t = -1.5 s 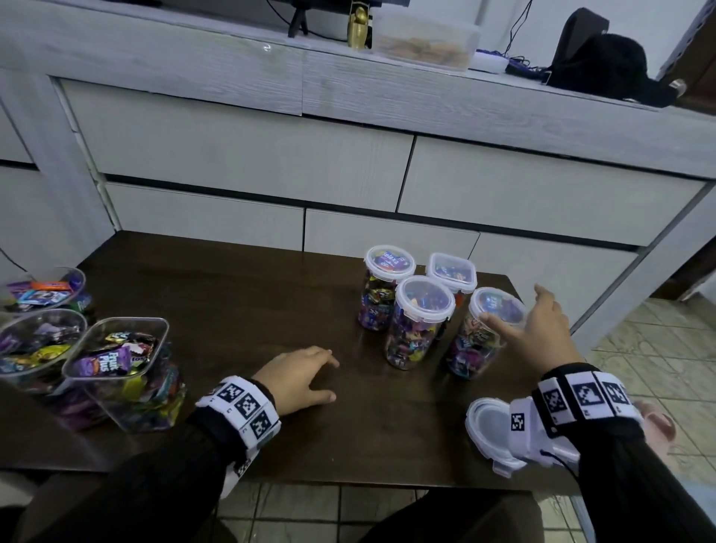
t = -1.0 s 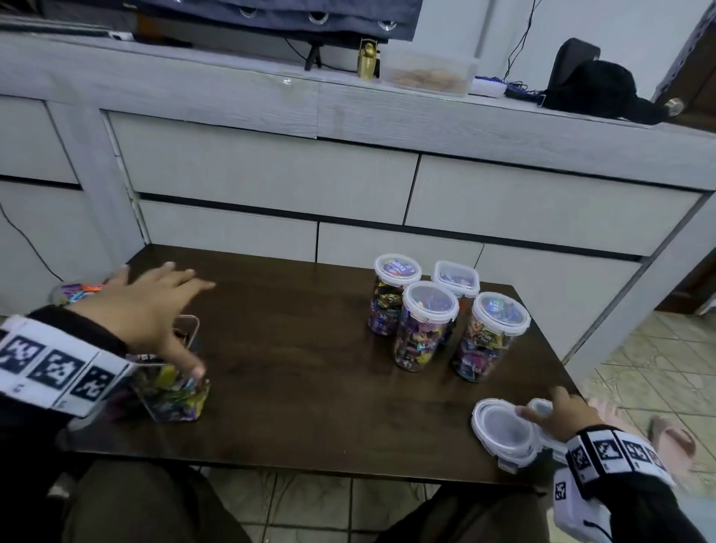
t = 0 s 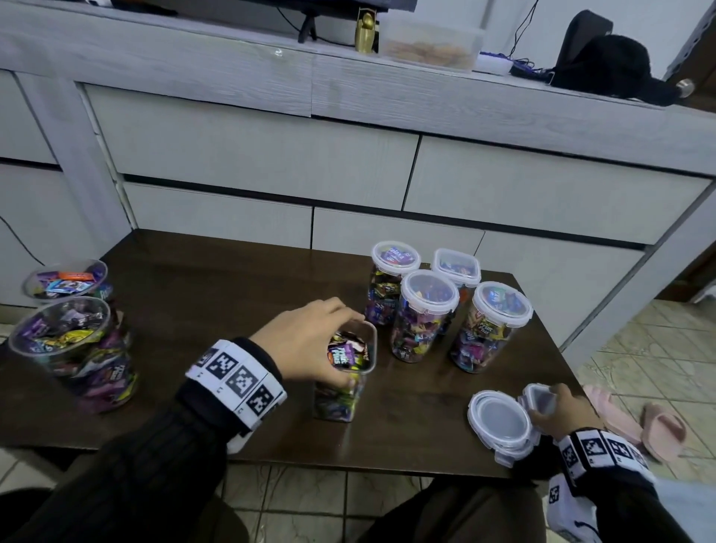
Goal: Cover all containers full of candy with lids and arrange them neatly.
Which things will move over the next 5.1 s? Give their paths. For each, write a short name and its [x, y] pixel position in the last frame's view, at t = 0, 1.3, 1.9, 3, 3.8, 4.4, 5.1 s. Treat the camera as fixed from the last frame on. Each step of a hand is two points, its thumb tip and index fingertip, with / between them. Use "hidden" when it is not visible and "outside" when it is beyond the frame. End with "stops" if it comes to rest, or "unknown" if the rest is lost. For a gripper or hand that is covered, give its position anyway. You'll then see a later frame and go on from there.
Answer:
square clear candy container: [343, 375] [341, 378] [342, 379] [350, 378] [346, 374] [344, 363] [334, 294]
square clear snap lid: [539, 403] [339, 335] [340, 337] [352, 338] [356, 335] [351, 326] [341, 259]
left hand: [354, 378]/[364, 318] [352, 377]/[337, 307] [353, 379]/[347, 319] [357, 392]/[346, 327] [361, 391]/[355, 324] [310, 403]/[307, 345] [303, 387]/[298, 346]
right hand: [521, 406]/[553, 392] [330, 354]/[326, 305] [329, 366]/[327, 312] [348, 373]/[358, 303] [345, 367]/[349, 304] [355, 365]/[334, 324] [344, 293]/[328, 257]

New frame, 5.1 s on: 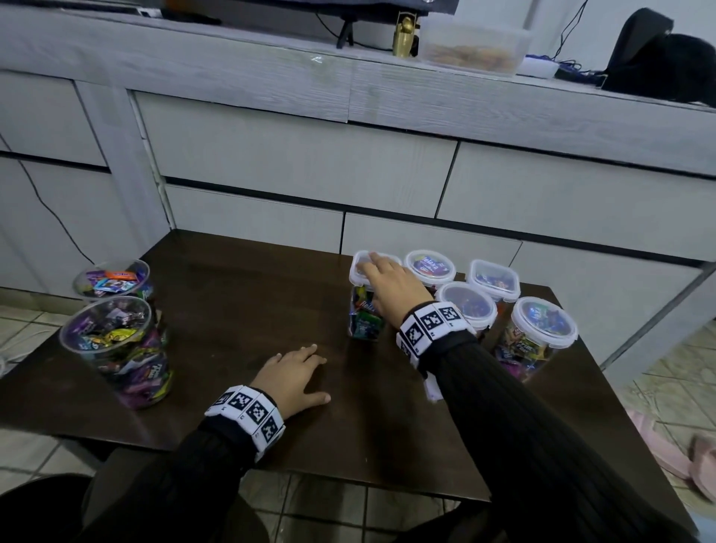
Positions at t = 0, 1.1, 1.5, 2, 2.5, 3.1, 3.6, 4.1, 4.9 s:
round candy container with yellow and pink sweets: [123, 354] [205, 379] [369, 397] [379, 400] [376, 398] [381, 403] [386, 393] [393, 397] [398, 399]
round clear snap lid: hidden [520, 440] [486, 424] [395, 360] [377, 360] [391, 361] [396, 350] [401, 356] [404, 354]
left hand: [331, 395]/[326, 353] [232, 357]/[188, 312] [392, 401]/[370, 318] [403, 403]/[380, 334] [394, 398]/[358, 315] [395, 407]/[387, 325] [391, 403]/[388, 314] [404, 399]/[399, 320] [394, 410]/[392, 334]
right hand: [376, 302]/[361, 265] [492, 442]/[517, 400] [462, 434]/[480, 397] [367, 374]/[379, 306] [357, 370]/[365, 319] [402, 396]/[377, 337] [390, 399]/[395, 324] [393, 388]/[398, 332] [402, 406]/[409, 351]

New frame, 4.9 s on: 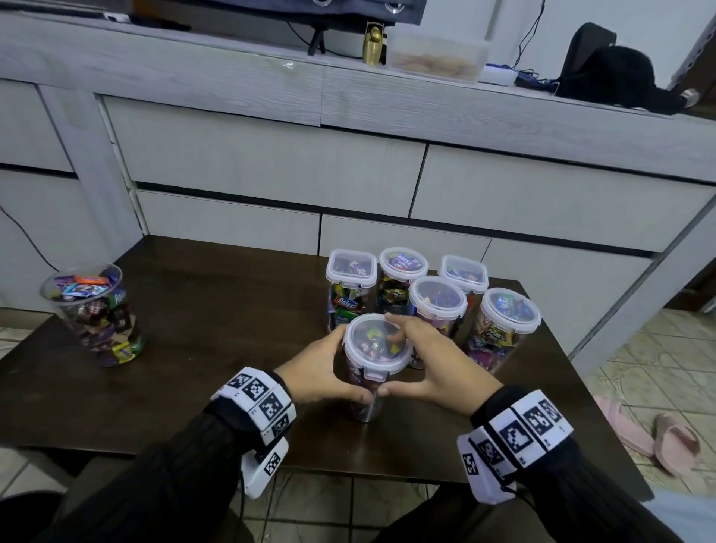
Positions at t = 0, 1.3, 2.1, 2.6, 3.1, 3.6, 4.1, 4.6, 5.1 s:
round candy container with yellow and pink sweets: [369, 378] [367, 331] [361, 333] [377, 320] stops
round candy container with orange and blue sweets: [97, 317] [97, 317] [140, 312] [309, 360] [337, 377] [350, 386] [349, 397] stops
round clear snap lid: [378, 343] [383, 305] stops
round clear snap lid: [510, 444] [510, 444] [510, 444] [510, 444] [495, 429] [404, 345] [353, 361] stops
left hand: [372, 399]/[368, 328] [302, 334]/[289, 285] [167, 294]/[89, 267] [332, 368]/[293, 299] [357, 395]/[333, 323] [369, 409]/[354, 331] [362, 407]/[353, 334] [366, 409]/[355, 329] [343, 401]/[340, 327]
right hand: [378, 393]/[384, 341] [377, 344]/[369, 293] [377, 342]/[370, 287] [453, 387]/[469, 362] [477, 450]/[486, 392] [386, 387]/[372, 301] [335, 396]/[333, 337] [339, 402]/[336, 349] [362, 409]/[348, 339]

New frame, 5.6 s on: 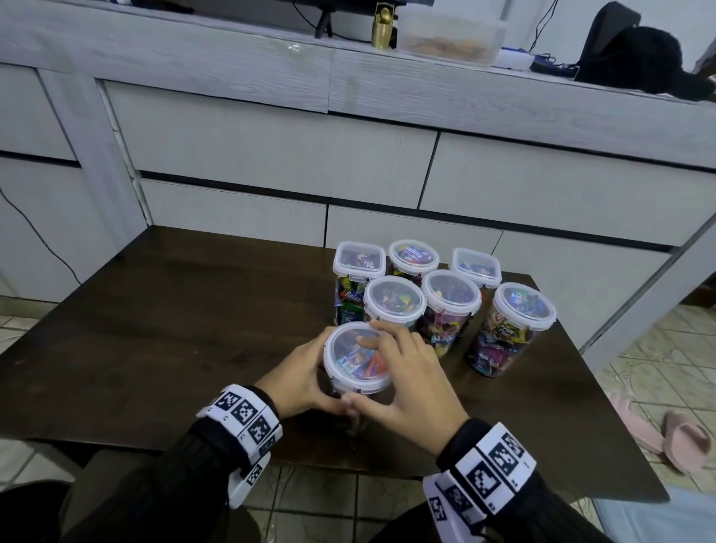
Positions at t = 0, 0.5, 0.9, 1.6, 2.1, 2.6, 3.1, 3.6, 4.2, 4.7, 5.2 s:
round candy container with yellow and pink sweets: [392, 317] [392, 317] [392, 317] [392, 317] [394, 326] [375, 341] [272, 308] [252, 234] [258, 221] [267, 218] [270, 218]
round candy container with orange and blue sweets: [354, 390] [352, 384] [350, 385] [350, 384] [353, 384] [298, 368] [215, 301] [224, 237] [232, 218] stops
round candy container with labelled lid: [411, 266] [411, 266] [411, 266] [411, 266] [411, 266] [411, 266] [411, 266] [411, 266] [411, 266] [411, 266] [399, 284]
round clear snap lid: [395, 299] [395, 299] [395, 299] [395, 299] [394, 299] [380, 309] [277, 278] [259, 210] [264, 194] stops
round clear snap lid: [359, 357] [357, 350] [355, 351] [354, 350] [360, 352] [302, 335] [210, 264] [221, 205] [230, 187] stops
left hand: [360, 409]/[358, 332] [349, 398]/[349, 323] [354, 403]/[358, 334] [355, 398]/[356, 323] [377, 403]/[379, 305] [316, 374]/[329, 306] [209, 311]/[216, 265] [215, 239]/[223, 209] [224, 213]/[233, 184] [255, 212]/[258, 195] [363, 297]/[377, 251]
right hand: [344, 397]/[355, 342] [375, 387]/[371, 351] [380, 381]/[363, 351] [346, 389]/[348, 318] [401, 333]/[390, 278] [379, 345]/[371, 291] [281, 307]/[270, 265] [257, 215]/[256, 203] [263, 196]/[261, 189] [286, 194]/[285, 183] [394, 269]/[406, 251]

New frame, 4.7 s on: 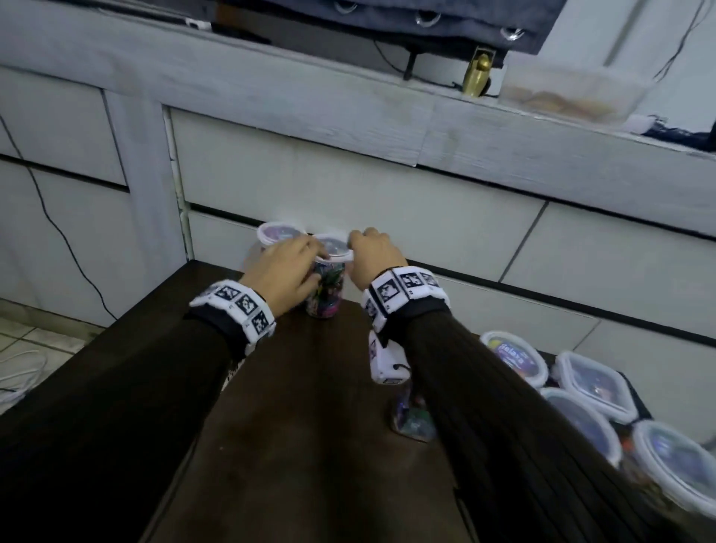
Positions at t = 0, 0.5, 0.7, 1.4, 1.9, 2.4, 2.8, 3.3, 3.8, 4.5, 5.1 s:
square clear candy container: [413, 411] [429, 402] [426, 396] [378, 360] [368, 314] [368, 296] [365, 289] stops
round candy container with labelled lid: [510, 364] [488, 393] [488, 389] [433, 366] [408, 321] [407, 302] [416, 302] [409, 295] stops
square lidded candy container: [592, 394] [592, 394] [592, 394] [592, 394] [592, 394] [592, 394] [592, 394] [568, 382] [573, 383] [513, 386] [510, 332]
round lidded candy container: [576, 431] [576, 431] [576, 431] [576, 431] [576, 431] [576, 431] [576, 431] [555, 462] [547, 455] [464, 367] [468, 316]
square clear snap lid: [447, 358] [447, 358] [438, 352] [391, 319] [378, 274] [379, 260] stops
left hand: [317, 275]/[321, 254] [448, 413]/[469, 351] [413, 371]/[461, 343] [372, 338]/[407, 309] [369, 285]/[388, 270] [369, 271]/[386, 254] [430, 308]/[437, 280] [576, 490]/[564, 418] [539, 449]/[568, 407] [471, 352]/[487, 332] [477, 301]/[485, 284]
right hand: [355, 256]/[354, 243] [488, 376]/[501, 349] [508, 370]/[504, 348] [455, 346]/[447, 324] [428, 308]/[418, 286] [429, 292]/[417, 267] [457, 294]/[451, 275] [587, 365]/[572, 352] [584, 407]/[579, 361] [534, 372]/[521, 341] [526, 309]/[516, 298]

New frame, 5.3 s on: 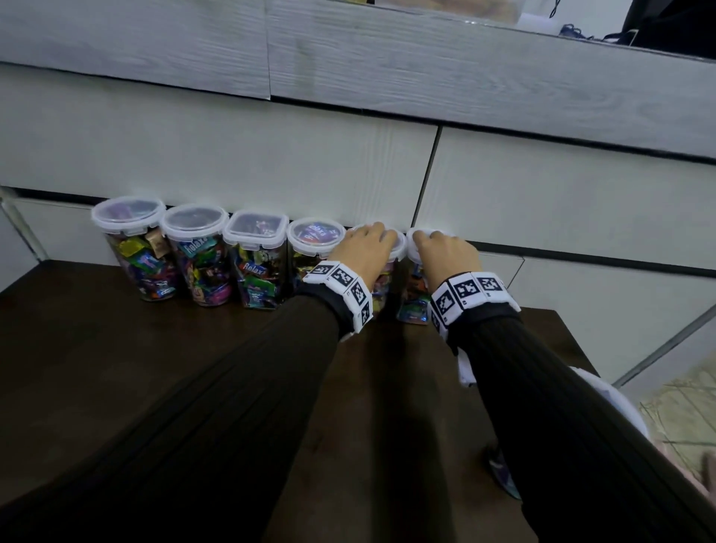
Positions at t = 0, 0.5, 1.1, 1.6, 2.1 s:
round lidded candy container with pink sweets: [593, 420] [593, 420] [556, 476] [497, 372] [471, 297]
left hand: [373, 264]/[388, 233] [362, 334]/[370, 303] [322, 474]/[316, 413] [344, 458]/[332, 406] [349, 448]/[337, 389]
right hand: [430, 260]/[424, 243] [414, 296]/[429, 259] [550, 446]/[564, 382] [510, 351]/[507, 309] [485, 276]/[485, 258]

